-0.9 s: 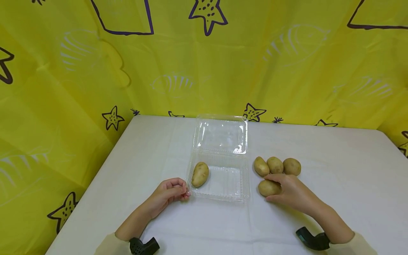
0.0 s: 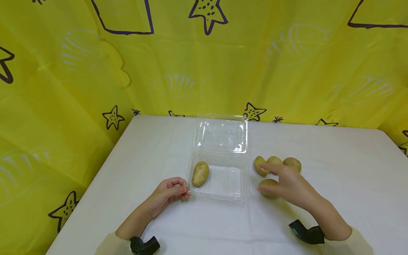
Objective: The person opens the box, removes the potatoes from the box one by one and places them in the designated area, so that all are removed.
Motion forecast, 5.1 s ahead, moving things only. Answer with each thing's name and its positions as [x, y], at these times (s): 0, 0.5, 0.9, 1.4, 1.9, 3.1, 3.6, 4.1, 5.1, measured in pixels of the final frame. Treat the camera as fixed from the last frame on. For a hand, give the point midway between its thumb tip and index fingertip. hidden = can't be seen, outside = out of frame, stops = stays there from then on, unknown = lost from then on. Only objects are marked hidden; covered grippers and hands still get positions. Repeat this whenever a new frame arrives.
long speckled potato: [200, 174] [200, 174] [200, 174] [200, 174] [200, 174] [199, 174] [199, 174] [207, 173] [237, 164]
right hand: [261, 180] [231, 175] [214, 176] [204, 174] [200, 178] [201, 177] [203, 183] [208, 181] [237, 167]

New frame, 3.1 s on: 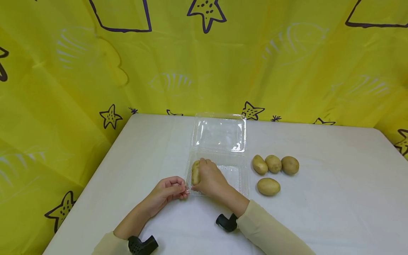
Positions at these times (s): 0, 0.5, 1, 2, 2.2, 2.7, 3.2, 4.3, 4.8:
long speckled potato: [198, 173] [197, 173] [205, 172] [236, 163] [241, 163] [255, 168] [267, 172] [289, 182] [291, 185]
right hand: [199, 176] [202, 182] [207, 180] [236, 166] [242, 165] [255, 170] [266, 174] [289, 183] [293, 188]

